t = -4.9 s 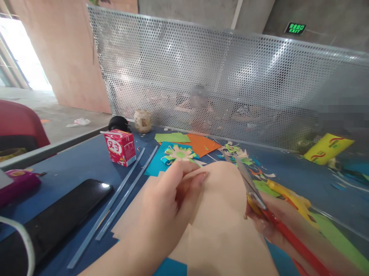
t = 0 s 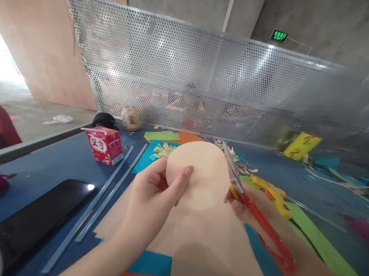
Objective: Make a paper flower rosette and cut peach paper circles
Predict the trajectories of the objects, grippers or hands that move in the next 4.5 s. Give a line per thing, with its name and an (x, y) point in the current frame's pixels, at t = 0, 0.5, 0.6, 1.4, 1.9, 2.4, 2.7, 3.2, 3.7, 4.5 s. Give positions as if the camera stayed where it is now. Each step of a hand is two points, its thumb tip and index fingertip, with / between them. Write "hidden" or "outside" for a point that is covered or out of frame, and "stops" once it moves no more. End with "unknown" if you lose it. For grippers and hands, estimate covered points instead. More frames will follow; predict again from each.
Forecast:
peach paper circle: (199, 175) (198, 174) (198, 174) (197, 173) (195, 172) (193, 170) (199, 174) (209, 185) (191, 183) (194, 187)
red-handled scissors: (242, 193) (242, 193) (243, 193) (244, 193) (244, 193) (243, 189) (246, 170) (247, 179) (236, 193) (234, 198)
left hand: (191, 169)/(177, 188) (190, 168)/(175, 188) (190, 168)/(175, 188) (190, 169)/(173, 189) (189, 167)/(175, 187) (189, 164)/(174, 185) (194, 171)/(190, 177) (212, 189)/(206, 178) (179, 160)/(179, 166) (180, 165)/(182, 168)
right hand: (223, 197)/(229, 203) (225, 196)/(231, 204) (224, 197)/(233, 205) (229, 199)/(239, 208) (229, 199)/(241, 207) (226, 194)/(244, 201) (231, 173)/(241, 181) (221, 192)/(228, 191) (222, 200)/(225, 201) (219, 202)/(224, 207)

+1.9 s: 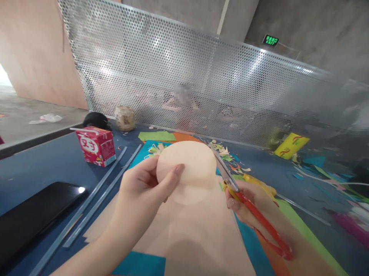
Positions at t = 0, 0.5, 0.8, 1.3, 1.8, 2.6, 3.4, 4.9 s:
peach paper circle: (187, 172) (186, 170) (192, 174) (202, 184) (184, 183) (187, 187) stops
red-handled scissors: (236, 192) (235, 187) (238, 169) (239, 178) (228, 192) (226, 197) (228, 198) (231, 196)
left hand: (182, 167)/(167, 188) (182, 164)/(167, 185) (187, 172)/(184, 177) (205, 188)/(199, 178) (172, 160)/(172, 166) (173, 166)/(175, 169) stops
right hand: (221, 198)/(233, 206) (219, 193)/(236, 199) (225, 173)/(234, 180) (214, 191)/(220, 191) (214, 199)/(218, 200) (212, 201)/(217, 206) (210, 206)/(219, 208) (217, 205)/(230, 211)

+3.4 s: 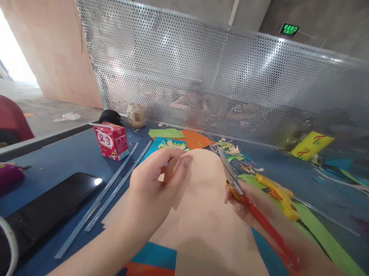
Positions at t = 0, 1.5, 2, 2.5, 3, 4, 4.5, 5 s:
peach paper circle: (201, 181) (199, 182) (197, 181) (196, 181) (201, 191) (194, 162) (197, 162) (199, 166)
red-handled scissors: (241, 195) (244, 194) (245, 192) (244, 192) (247, 170) (240, 189) (241, 193) (243, 192)
left hand: (185, 160)/(187, 164) (185, 159)/(186, 164) (186, 160)/(187, 162) (186, 159)/(187, 161) (197, 173)/(195, 170) (197, 165)/(184, 184) (200, 168)/(189, 184) (204, 172)/(194, 197)
right hand: (222, 203)/(231, 205) (230, 203)/(243, 209) (228, 201)/(246, 206) (232, 202)/(249, 206) (232, 174)/(246, 183) (223, 193)/(231, 198) (227, 193)/(232, 206) (230, 193)/(234, 206)

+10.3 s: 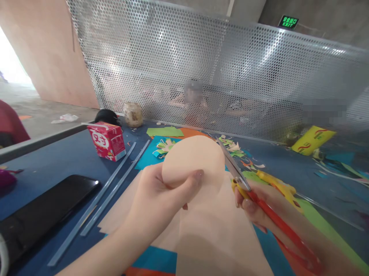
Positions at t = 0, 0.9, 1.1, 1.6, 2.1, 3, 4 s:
peach paper circle: (194, 166) (194, 167) (194, 166) (194, 168) (209, 190) (208, 181) (204, 176)
red-handled scissors: hidden hidden (251, 191) (250, 186) (251, 183) (253, 178) (246, 189)
left hand: (201, 174)/(192, 193) (201, 173)/(191, 193) (202, 173)/(190, 193) (201, 174)/(192, 194) (206, 201)/(207, 195) (207, 181)/(201, 191) (192, 166)/(186, 183)

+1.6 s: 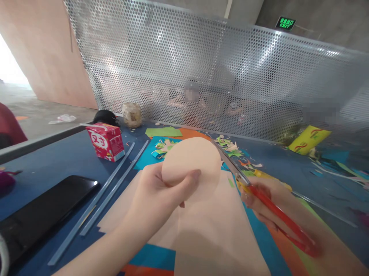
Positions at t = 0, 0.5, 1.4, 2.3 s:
peach paper circle: (192, 167) (207, 189) (206, 180) (201, 175)
red-handled scissors: (247, 185) (248, 182) (249, 177) (242, 187)
left hand: (199, 173)/(190, 192) (203, 200)/(205, 193) (204, 180)/(199, 190) (190, 165)/(184, 182)

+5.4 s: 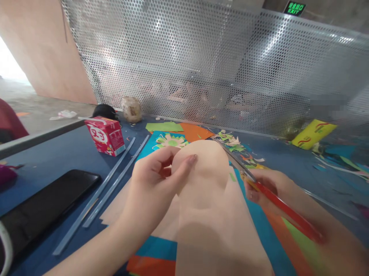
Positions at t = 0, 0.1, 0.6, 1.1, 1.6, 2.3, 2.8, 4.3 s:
peach paper circle: (201, 169) (201, 169) (204, 174) (205, 175) (205, 175) (205, 175) (206, 176) (201, 180)
red-handled scissors: hidden (256, 182) (256, 182) (256, 183) (256, 183) (254, 182) (253, 181) (250, 160)
left hand: (195, 159)/(189, 173) (195, 159)/(189, 174) (197, 162)/(187, 181) (199, 162)/(187, 181) (199, 162)/(188, 181) (199, 162)/(183, 182) (199, 163)/(185, 179) (197, 161)/(189, 175)

